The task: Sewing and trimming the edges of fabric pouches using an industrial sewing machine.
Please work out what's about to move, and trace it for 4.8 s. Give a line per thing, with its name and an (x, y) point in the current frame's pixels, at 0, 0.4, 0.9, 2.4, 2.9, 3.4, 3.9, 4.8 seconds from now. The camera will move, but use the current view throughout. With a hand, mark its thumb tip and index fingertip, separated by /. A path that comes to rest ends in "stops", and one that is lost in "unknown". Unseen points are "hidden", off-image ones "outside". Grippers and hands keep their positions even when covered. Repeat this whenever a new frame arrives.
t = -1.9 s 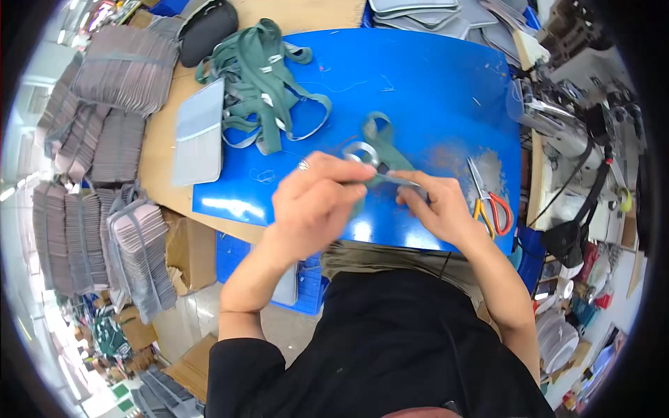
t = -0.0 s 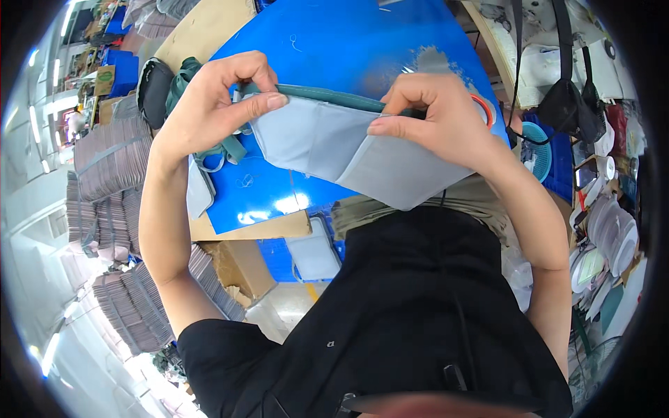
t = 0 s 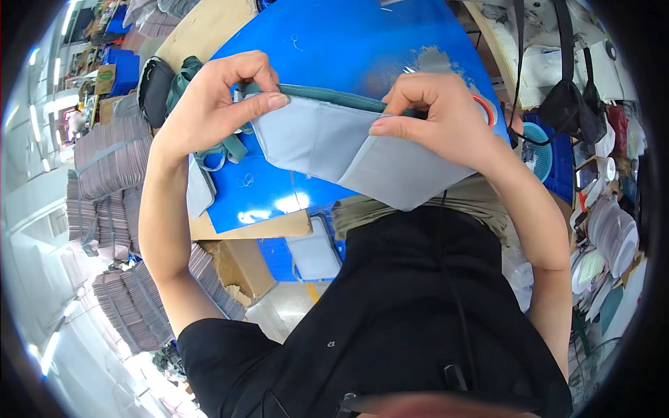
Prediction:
grey and green fabric panel with mesh pocket: (360, 152) (348, 153) (341, 160) (333, 36) (339, 18) outside outside outside
green zipper loop: (337, 97) (330, 95) (316, 91) hidden hidden hidden (417, 41) (418, 104)
left hand: (279, 104)/(261, 101) (271, 105)/(254, 100) (264, 97)/(249, 93) outside outside (362, 124)/(383, 64) (322, 139)/(385, 90) (300, 90)/(374, 47)
right hand: (379, 131)/(395, 127) (383, 129)/(388, 118) (382, 124)/(376, 111) (384, 25)/(374, 35) outside/(379, 5) outside/(376, 5) (414, 57)/(399, 45) (400, 58)/(382, 35)

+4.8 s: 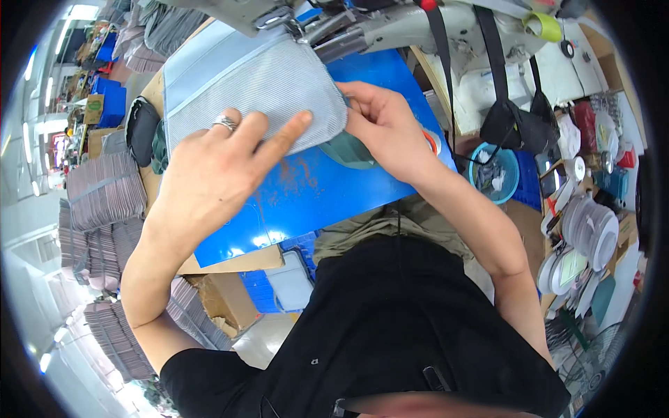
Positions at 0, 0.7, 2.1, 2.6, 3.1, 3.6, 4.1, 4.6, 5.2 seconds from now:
grey and green fabric panel with mesh pocket: (249, 84) (197, 43) (258, 93) (241, 41) (217, 81) (326, 144) (300, 122) (288, 119) (250, 69)
green zipper loop: (350, 152) (322, 107) (348, 145) (323, 105) (329, 111) (363, 139) (332, 77) (333, 95) (317, 124)
left hand: (250, 155)/(301, 115) (227, 86)/(278, 53) (268, 157)/(313, 114) (233, 86)/(285, 53) (274, 97)/(296, 62) (361, 191)/(333, 115) (339, 204)/(374, 163) (303, 200)/(341, 157) (264, 124)/(310, 78)
right hand: (331, 115)/(318, 95) (313, 75)/(306, 68) (339, 109)/(326, 84) (312, 75)/(306, 68) (311, 71)/(305, 66) (321, 80)/(312, 65) (329, 88)/(314, 75) (331, 109)/(318, 91) (318, 91)/(309, 78)

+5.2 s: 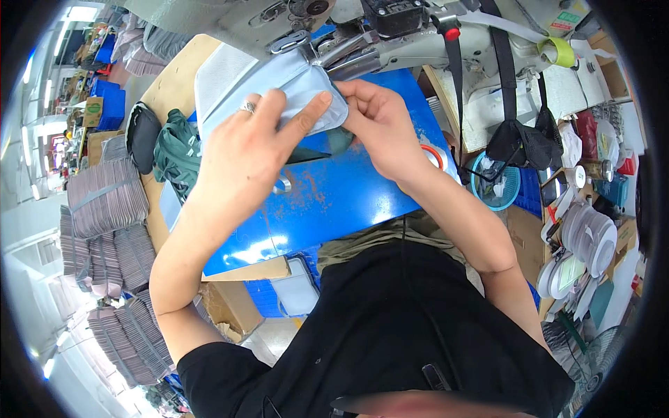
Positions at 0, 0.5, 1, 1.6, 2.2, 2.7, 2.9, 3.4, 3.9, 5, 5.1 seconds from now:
grey and green fabric panel with mesh pocket: (261, 84) (276, 76) (277, 66) (281, 77) (311, 108) (302, 112) (288, 115) (270, 76) (288, 81) (298, 172) (299, 170)
green zipper loop: (329, 142) (327, 121) (332, 129) (368, 167) (348, 100) (349, 110) (358, 122) (332, 113) (312, 93) (321, 77) (325, 77)
left hand: (276, 142)/(325, 97) (260, 131)/(305, 90) (239, 105)/(292, 77) (322, 119)/(317, 84) (341, 178)/(337, 131) (321, 166)/(332, 139) (336, 174)/(362, 145) (306, 115)/(326, 86) (282, 111)/(291, 66) (294, 102)/(309, 69) (295, 103)/(309, 69)
right hand: (332, 108)/(322, 94) (322, 93)/(314, 81) (324, 91)/(317, 84) (329, 94)/(320, 82) (350, 112)/(354, 99) (367, 137)/(366, 117) (361, 153)/(356, 138) (331, 94)/(328, 90) (317, 77)/(317, 76) (324, 83)/(323, 81) (325, 86)/(323, 82)

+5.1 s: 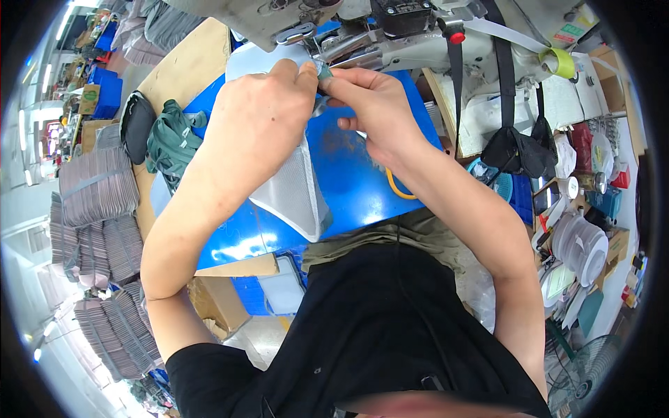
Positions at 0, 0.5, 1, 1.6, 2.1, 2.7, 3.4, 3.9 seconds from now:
grey and green fabric panel with mesh pocket: (293, 167) (333, 168) (336, 162) (328, 168) (306, 144) (289, 142) (278, 132) (261, 85)
green zipper loop: (324, 75) (336, 88) (347, 101) hidden hidden hidden hidden (304, 132)
left hand: (292, 99)/(309, 66) (321, 104)/(316, 89) (332, 104)/(321, 72) (326, 117)/(333, 89) (248, 140)/(227, 117) (226, 153)/(219, 126) (218, 134)/(207, 109) (202, 83)/(188, 67)
right hand: (324, 84)/(322, 80) (330, 84)/(323, 79) (346, 124)/(339, 100) (348, 113)/(329, 97) (331, 78)/(313, 78) (418, 56)/(385, 66) (349, 120)/(329, 106) (423, 71)/(413, 53)

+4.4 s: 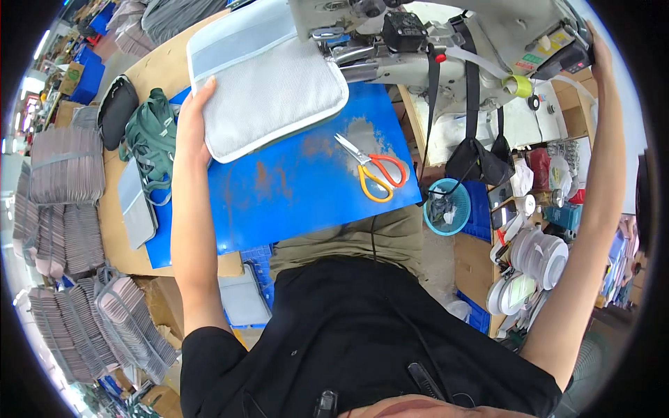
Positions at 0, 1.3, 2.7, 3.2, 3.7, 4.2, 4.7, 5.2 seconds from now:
grey and green fabric panel with mesh pocket: (263, 78) (237, 137) (302, 185) (306, 187) (300, 194) stops
green zipper loop: (293, 134) hidden (326, 228) (311, 232) stops
scissors with red and yellow handles: (373, 167) (334, 187) (382, 162) (354, 147) stops
plain grey and green fabric panel: (244, 297) (244, 297) (244, 297) (244, 297) (244, 297) (244, 297) (234, 282) (181, 284)
left hand: (228, 72)/(239, 69) (210, 171)/(211, 157) (297, 244)/(297, 218) (296, 183)/(284, 171) (281, 194)/(270, 175) (210, 265)/(209, 263) (278, 276)/(250, 265) (199, 309)/(192, 301)

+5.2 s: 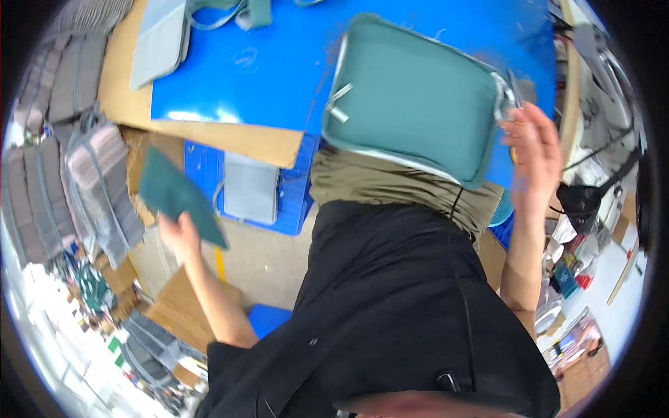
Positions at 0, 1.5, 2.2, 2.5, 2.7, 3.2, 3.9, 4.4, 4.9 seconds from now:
grey and green fabric panel with mesh pocket: (416, 99) (403, 37) (437, 75) (440, 92) (442, 96) (464, 117) hidden hidden hidden
plain grey and green fabric panel: (180, 196) (421, 112) (471, 155) (468, 169) (468, 171) (495, 213) (619, 180) (609, 93) (603, 77)
left hand: (181, 214)/(173, 200) (366, 24)/(356, 22) (408, 86)/(408, 74) (420, 119)/(422, 111) (420, 123)/(421, 120) (438, 142)/(433, 162) unknown
right hand: (527, 127)/(522, 105) (440, 60)/(443, 62) (504, 132)/(512, 129) (508, 146)/(525, 148) (508, 149)/(527, 150) (523, 182)/(548, 189) (578, 141)/(566, 140) (597, 82)/(577, 80) (597, 65)/(576, 55)

